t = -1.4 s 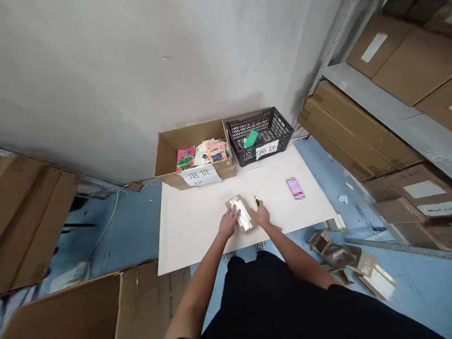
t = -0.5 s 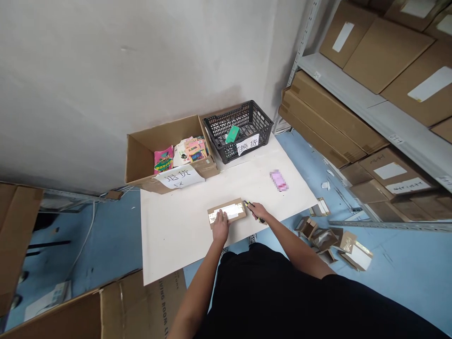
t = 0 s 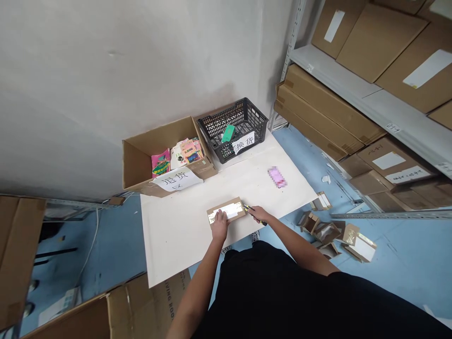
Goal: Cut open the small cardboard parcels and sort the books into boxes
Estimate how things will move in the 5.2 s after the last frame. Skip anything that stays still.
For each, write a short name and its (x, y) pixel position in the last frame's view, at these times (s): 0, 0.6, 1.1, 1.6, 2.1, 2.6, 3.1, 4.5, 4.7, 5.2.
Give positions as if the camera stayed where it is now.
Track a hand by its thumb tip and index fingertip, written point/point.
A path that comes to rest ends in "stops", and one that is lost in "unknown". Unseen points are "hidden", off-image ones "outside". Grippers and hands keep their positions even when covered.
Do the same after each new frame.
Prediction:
small cardboard parcel with white labels: (226, 212) (230, 211) (226, 212) (202, 216) (189, 224) (200, 223) (202, 222) (196, 224) stops
yellow and black utility knife: (254, 213) (247, 198) (246, 201) (216, 214) (202, 225) (199, 213) (200, 213) (218, 210) (221, 220) (221, 225)
left hand: (228, 221)/(226, 213) (226, 219)/(222, 210) (210, 231)/(213, 216) (194, 242)/(197, 225) (183, 226)/(181, 208) (198, 231)/(195, 212) (200, 232)/(195, 213) (196, 233)/(196, 221) (198, 234)/(201, 220) (198, 235)/(201, 220)
right hand: (246, 211)/(253, 215) (238, 205)/(245, 201) (244, 195)/(243, 198) (212, 208)/(212, 211) (197, 220)/(202, 220) (199, 218)/(197, 205) (202, 221)/(199, 210) (213, 204)/(217, 205) (217, 211)/(220, 216) (212, 217)/(219, 225)

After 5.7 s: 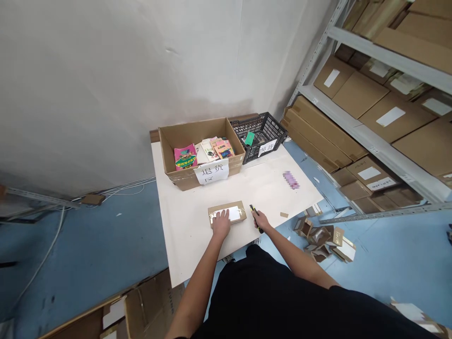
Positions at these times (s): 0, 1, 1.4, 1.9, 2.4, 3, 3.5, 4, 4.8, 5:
small cardboard parcel with white labels: (227, 214) (229, 209) (229, 211) (229, 213) (229, 213) (229, 208) (247, 207) (251, 208) (254, 207) (255, 207)
yellow and black utility knife: (256, 218) (243, 216) (250, 196) (255, 210) (257, 212) (270, 216) (273, 193) stops
left hand: (227, 219)/(229, 207) (224, 215)/(231, 201) (233, 227)/(228, 215) (231, 222)/(231, 209) (231, 221)/(230, 209) (234, 217)/(229, 207) (245, 211)/(239, 202) (252, 211)/(245, 204) stops
right hand: (250, 211)/(253, 216) (234, 220)/(242, 216) (242, 207)/(250, 198) (250, 201)/(252, 209) (247, 207)/(255, 215) (266, 209)/(268, 214) (270, 194)/(273, 190) (251, 201)/(253, 194) (253, 199)/(253, 192) (253, 199)/(253, 190)

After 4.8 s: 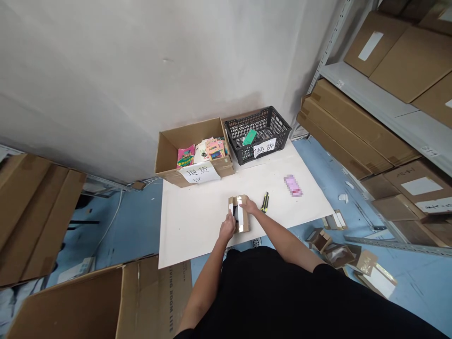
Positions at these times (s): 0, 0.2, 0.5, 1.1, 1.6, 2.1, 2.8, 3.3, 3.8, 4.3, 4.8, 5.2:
small cardboard parcel with white labels: (239, 214) (239, 214) (236, 214) (239, 213) (238, 213) (239, 216) (240, 208) (239, 208) (212, 213) (201, 218) (198, 224) (178, 218)
small book with pale blue back cover: hidden (237, 214) (237, 214) (237, 214) (237, 214) (237, 214) (237, 206) (233, 207) (198, 219) (180, 226) (154, 227) (199, 223)
left hand: (232, 217)/(229, 209) (230, 216)/(228, 209) (227, 219)/(227, 212) (223, 219)/(217, 210) (236, 225)/(238, 229) (245, 237)/(241, 233) (247, 227)/(247, 224) (238, 229)/(239, 226) (210, 234)/(214, 234) (197, 239)/(197, 233) (192, 238)/(192, 236) (172, 240)/(174, 239)
right hand: (240, 205)/(243, 197) (239, 205)/(243, 195) (237, 216)/(243, 196) (249, 210)/(251, 198) (248, 210)/(242, 204) (241, 203)/(238, 192) (241, 219)/(240, 202) (238, 218)/(238, 204) (215, 211)/(212, 204) (200, 218)/(198, 208) (196, 208)/(191, 202) (223, 209)/(223, 198)

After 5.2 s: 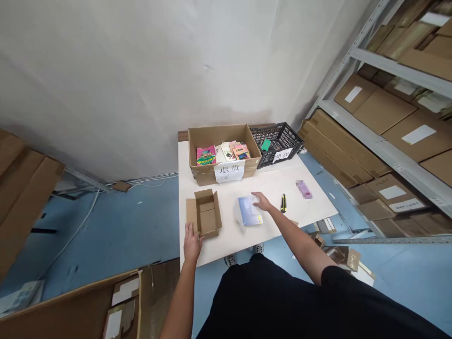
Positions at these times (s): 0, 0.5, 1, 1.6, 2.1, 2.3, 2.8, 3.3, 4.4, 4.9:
small book with pale blue back cover: (250, 210) (251, 212) (251, 213) (254, 214) (260, 186) (262, 181) (263, 171) (262, 169) (238, 150) (238, 150)
left hand: (201, 236)/(202, 235) (224, 234)/(227, 225) (247, 221)/(245, 219) (254, 215)/(251, 217) (265, 191)/(255, 183) (264, 186)/(254, 178) (276, 178)/(266, 171) (275, 178)/(265, 171) (233, 168)/(234, 168) (242, 238)/(239, 231)
right hand: (253, 205)/(251, 195) (252, 223)/(246, 215) (263, 220)/(258, 210) (266, 222)/(259, 212) (277, 186)/(270, 177) (283, 181)/(275, 173) (280, 176)/(276, 167) (281, 177)/(274, 170) (256, 166)/(255, 163) (270, 220)/(262, 211)

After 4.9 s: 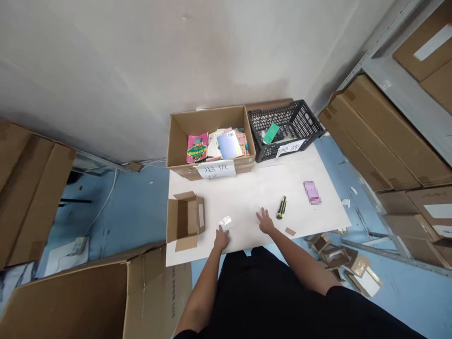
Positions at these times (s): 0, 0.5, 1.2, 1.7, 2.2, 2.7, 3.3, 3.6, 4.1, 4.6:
small cardboard parcel with white labels: (186, 218) (186, 218) (189, 217) (197, 220) (242, 215) (348, 253) (335, 237) stops
translucent plastic wrapper: (227, 219) (247, 219) (200, 211) (189, 222) (236, 221) (236, 221) (236, 221) hidden hidden hidden
left hand: (229, 240)/(228, 231) (255, 238)/(255, 223) (192, 240)/(190, 228) (197, 246)/(199, 238) (233, 241)/(235, 239) (332, 274)/(334, 271) (364, 282)/(376, 281) (321, 267)/(333, 259) (216, 268)/(217, 254) (134, 310)/(123, 299)
right hand: (262, 224)/(257, 212) (251, 221)/(248, 221) (205, 214)/(204, 211) (198, 240)/(193, 238) (244, 244)/(242, 238) (339, 284)/(342, 281) (386, 307)/(389, 297) (345, 273)/(351, 259) (235, 260)/(230, 245) (151, 289)/(133, 281)

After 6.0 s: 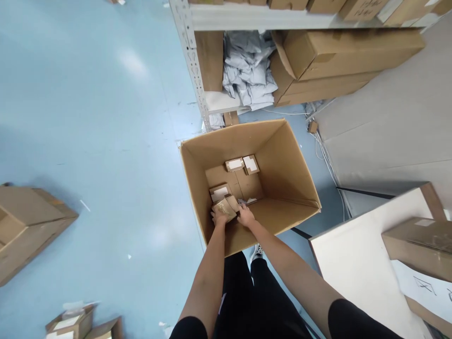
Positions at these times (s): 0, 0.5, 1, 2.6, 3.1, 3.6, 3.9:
yellow and black utility knife: outside outside outside outside outside outside (358, 329)
small brown parcel with shiny tape: (226, 209) (227, 205) (273, 199) (428, 319) outside outside outside
left hand: (227, 212)/(216, 204) (227, 212)/(213, 206) (260, 204)/(255, 187) unknown

